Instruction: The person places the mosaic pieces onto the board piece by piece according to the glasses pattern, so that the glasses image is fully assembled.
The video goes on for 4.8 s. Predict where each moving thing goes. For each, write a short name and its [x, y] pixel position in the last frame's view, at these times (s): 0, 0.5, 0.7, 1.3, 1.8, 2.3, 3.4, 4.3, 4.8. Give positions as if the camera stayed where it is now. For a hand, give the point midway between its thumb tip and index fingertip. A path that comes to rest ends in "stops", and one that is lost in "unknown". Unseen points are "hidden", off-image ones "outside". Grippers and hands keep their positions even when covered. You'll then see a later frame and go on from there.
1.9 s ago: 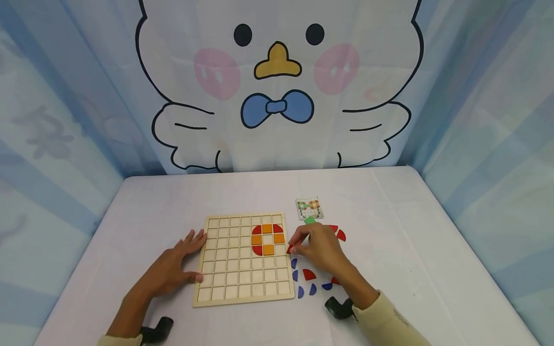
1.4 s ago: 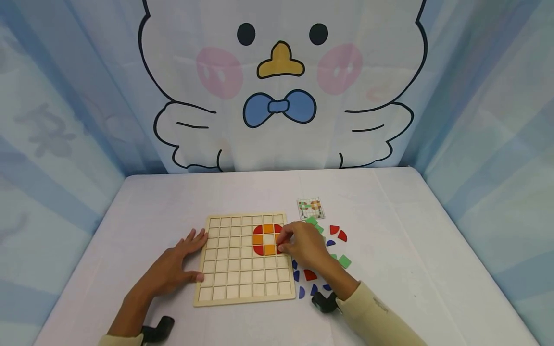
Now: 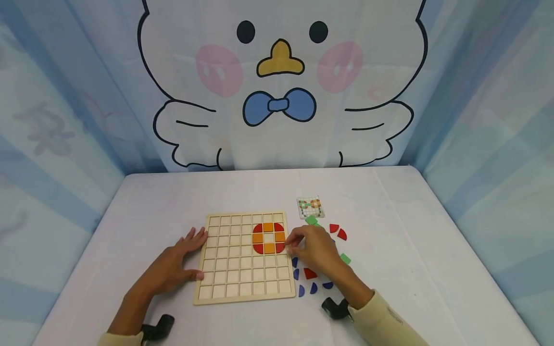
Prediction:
blue semicircle piece: [294, 261] [294, 261] [294, 262] [296, 265] [294, 254] [283, 255] [279, 259] stops
right hand: [288, 248] [295, 259] [296, 261] [297, 264] [294, 254] [282, 253] [287, 252] [298, 276] [300, 271]

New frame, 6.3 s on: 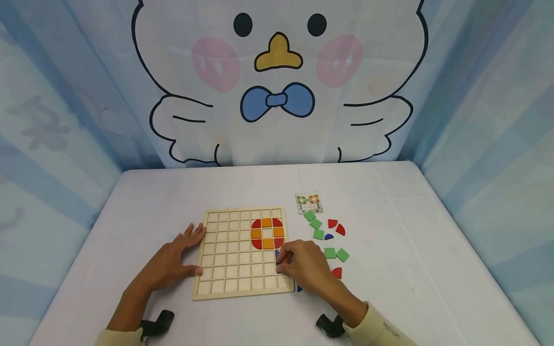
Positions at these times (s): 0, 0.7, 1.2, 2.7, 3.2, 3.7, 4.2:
blue semicircle piece: [299, 288] [299, 288] [299, 284] [272, 285] stops
right hand: [278, 265] [293, 275] [297, 282] [273, 282] [273, 281] [273, 276] [285, 248]

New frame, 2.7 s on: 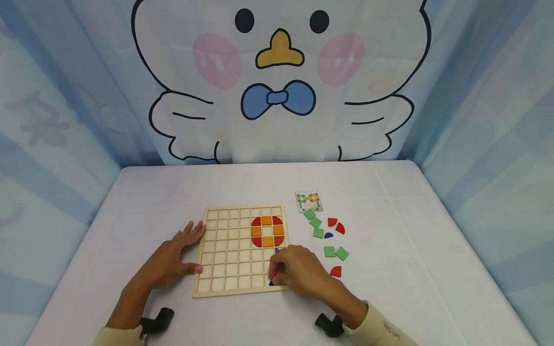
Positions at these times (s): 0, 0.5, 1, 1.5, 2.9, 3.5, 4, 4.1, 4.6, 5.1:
green square piece: [310, 214] [310, 214] [310, 214] [310, 214] [310, 214] [306, 215] [292, 220] [286, 222] [263, 228] [247, 230]
right hand: [273, 280] [272, 279] [272, 274] [285, 246] [308, 214] [308, 213] [292, 217] [287, 219] [266, 224] [251, 227]

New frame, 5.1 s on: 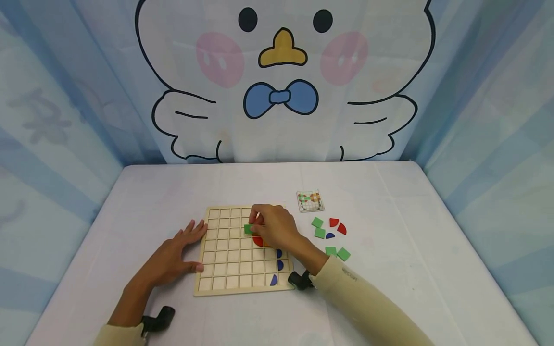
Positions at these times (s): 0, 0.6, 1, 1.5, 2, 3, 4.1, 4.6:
green square piece: [317, 222] [317, 222] [317, 222] [317, 222] [317, 223] [316, 224] [305, 229] [285, 230]
right hand: [252, 226] [249, 227] [250, 231] [263, 230] [286, 228] [318, 223] [307, 226] [288, 228]

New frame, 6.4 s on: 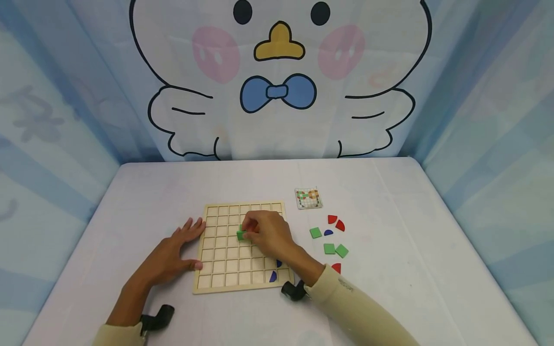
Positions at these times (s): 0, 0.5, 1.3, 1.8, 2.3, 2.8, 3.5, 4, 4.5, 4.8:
red quarter-circle piece: [332, 219] [332, 219] [332, 219] [332, 219] [332, 219] [331, 219] [331, 219] [325, 221] [308, 217] [297, 218]
right hand: [245, 233] [236, 226] [238, 228] [258, 228] [290, 223] [313, 219] [330, 218] [325, 220] [310, 217] [297, 216]

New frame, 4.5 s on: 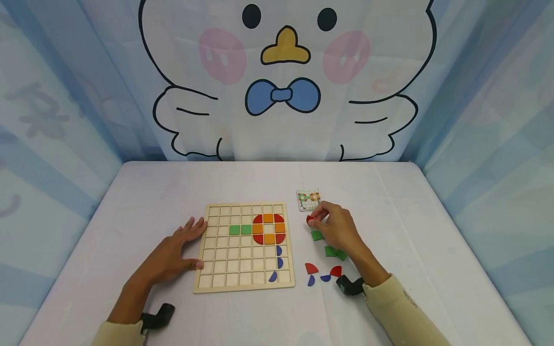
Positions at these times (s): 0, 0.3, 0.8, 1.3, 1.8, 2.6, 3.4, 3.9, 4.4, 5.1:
red quarter-circle piece: [310, 220] [299, 221] [281, 223] [266, 223] [255, 222] [241, 224] [233, 217] stops
right hand: [311, 219] [298, 218] [282, 222] [268, 223] [255, 221] [242, 223] [236, 213] [234, 215] [236, 216] [245, 217]

